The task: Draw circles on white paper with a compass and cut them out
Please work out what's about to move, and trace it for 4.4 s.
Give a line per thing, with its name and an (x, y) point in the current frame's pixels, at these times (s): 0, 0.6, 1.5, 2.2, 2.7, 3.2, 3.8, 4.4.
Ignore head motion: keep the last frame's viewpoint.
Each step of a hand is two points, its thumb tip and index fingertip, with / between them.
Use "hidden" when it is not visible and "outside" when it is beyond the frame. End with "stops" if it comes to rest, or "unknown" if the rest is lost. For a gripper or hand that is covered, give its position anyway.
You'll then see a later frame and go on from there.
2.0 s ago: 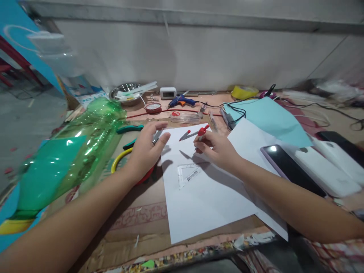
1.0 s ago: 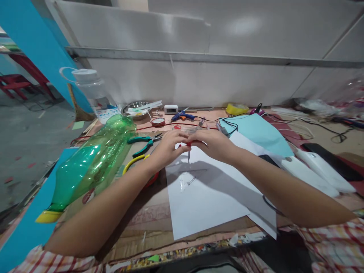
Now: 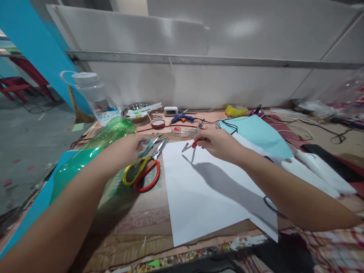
red and grey drawing compass: (192, 148) (189, 148) (202, 162) (185, 154) (188, 149) (183, 156) (191, 168) (217, 137)
left hand: (145, 147)/(151, 148) (170, 167)/(170, 154) (171, 167)/(170, 153) (171, 166)/(171, 153) (171, 167)/(171, 154) (171, 166)/(171, 154) (171, 166)/(170, 152) (171, 162)/(171, 152)
right hand: (201, 141)/(195, 144) (196, 138)/(190, 142) (208, 156)/(210, 161) (186, 147)/(193, 151) (185, 141)/(190, 145) (180, 150)/(186, 153) (197, 163)/(205, 166) (228, 124)/(228, 133)

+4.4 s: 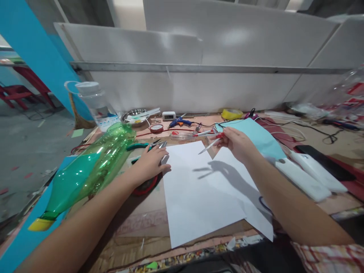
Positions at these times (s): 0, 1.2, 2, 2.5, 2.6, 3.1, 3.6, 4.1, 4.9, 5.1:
red and grey drawing compass: (212, 140) (203, 163) (203, 161) (203, 161) (203, 162) (198, 161) (202, 150) (215, 140) (212, 153) (212, 156)
clear plastic set square: hidden hidden hidden hidden hidden (172, 157) (177, 159) (180, 154) (188, 176) (185, 180)
white paper sheet: (199, 193) (199, 193) (199, 193) (199, 193) (199, 193) (199, 193) (199, 194) (199, 194) (198, 178) (196, 172)
clear plastic compass case: (184, 136) (201, 144) (201, 137) (196, 137) stops
left hand: (169, 165)/(168, 156) (195, 151)/(196, 134) (167, 140)/(168, 139) (144, 158)/(146, 153) (144, 154)/(147, 151) (171, 149)/(170, 147) (179, 155)/(173, 148) (178, 148)/(175, 144) (184, 168)/(186, 170) (193, 155)/(195, 159)
right hand: (221, 128)/(221, 136) (211, 141)/(203, 147) (203, 131)/(203, 129) (214, 155)/(208, 150) (214, 162)/(208, 155) (207, 160)/(203, 161) (212, 150)/(209, 150) (222, 144)/(221, 146) (226, 142)/(225, 144) (223, 142)/(222, 145)

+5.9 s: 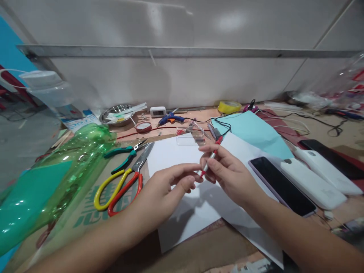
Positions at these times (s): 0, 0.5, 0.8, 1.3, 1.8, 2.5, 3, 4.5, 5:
red and grey drawing compass: (210, 160) (207, 163) (207, 165) (207, 165) (207, 165) (207, 164) (207, 165) (210, 162) (201, 162)
left hand: (197, 179)/(203, 168) (207, 196)/(211, 183) (210, 199)/(213, 183) (210, 201)/(214, 186) (210, 201)/(215, 187) (209, 201)/(214, 187) (210, 202)/(214, 188) (178, 217)/(178, 205) (189, 195)/(181, 193)
right hand: (205, 159)/(200, 152) (206, 163)/(200, 157) (206, 164)/(201, 159) (207, 166)/(200, 160) (207, 165)/(201, 160) (207, 166)/(200, 159) (207, 165)/(200, 160) (196, 169)/(200, 164) (197, 164)/(194, 172)

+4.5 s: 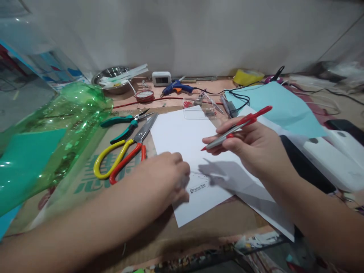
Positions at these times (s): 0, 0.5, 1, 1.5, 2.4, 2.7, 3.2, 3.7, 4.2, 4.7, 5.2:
red and grey drawing compass: (233, 130) (219, 133) (198, 144) (196, 145) (194, 142) (193, 141) (193, 142) (193, 142) (192, 142) (192, 145) (192, 145)
left hand: (186, 190)/(186, 178) (201, 168)/(190, 167) (185, 150)/(184, 153) (186, 153)/(184, 153) (183, 151)/(180, 152) (184, 152)/(179, 153) (184, 153)/(179, 153) (183, 153)/(179, 154) (183, 153)/(179, 154) (188, 156)/(182, 156) (188, 158)/(182, 158)
right hand: (217, 137)/(219, 133) (216, 133)/(208, 144) (192, 147)/(189, 152) (193, 147)/(192, 153) (189, 153)/(187, 156) (189, 154)/(187, 157) stops

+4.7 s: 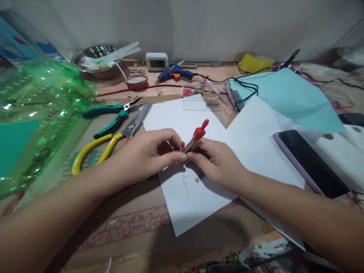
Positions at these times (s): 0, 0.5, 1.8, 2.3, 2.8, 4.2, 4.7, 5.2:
red and grey drawing compass: (193, 142) (192, 142) (186, 144) (195, 151) (199, 160) (220, 134) (213, 169) (209, 129)
clear plastic set square: (192, 181) (192, 181) (192, 181) (192, 181) (192, 181) (185, 182) (153, 132) hidden
white paper sheet: (187, 162) (187, 162) (187, 162) (187, 162) (187, 162) (187, 162) (187, 162) (195, 165)
left hand: (187, 155)/(180, 155) (188, 158)/(180, 157) (190, 139)/(194, 133) (197, 150)/(204, 146) (199, 153)/(208, 151) (162, 216)/(166, 186) (146, 137)/(147, 131) (170, 166)/(171, 127)
right hand: (188, 153)/(185, 158) (188, 153)/(185, 158) (188, 154)/(186, 161) (206, 153)/(200, 130) (210, 152)/(193, 151) (252, 119)/(234, 125) (237, 156)/(223, 160) (236, 109)/(218, 119)

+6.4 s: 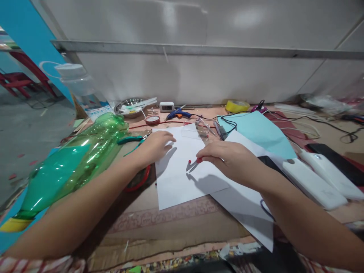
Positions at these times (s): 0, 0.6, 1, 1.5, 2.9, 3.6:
red and grey drawing compass: (194, 165) (186, 163) (190, 163) (196, 161) (201, 148) (205, 144)
clear plastic set square: hidden hidden hidden hidden (162, 153) (179, 164)
left hand: (172, 145)/(175, 142) (171, 157)/(173, 155) (171, 157)/(173, 155) (183, 156)/(188, 152) (152, 158)/(149, 149) (172, 179)/(181, 170)
right hand: (202, 155)/(196, 160) (195, 152)/(188, 158) (198, 153)/(194, 158) (207, 144)/(202, 147) (215, 131)/(211, 131) (220, 128)/(216, 127)

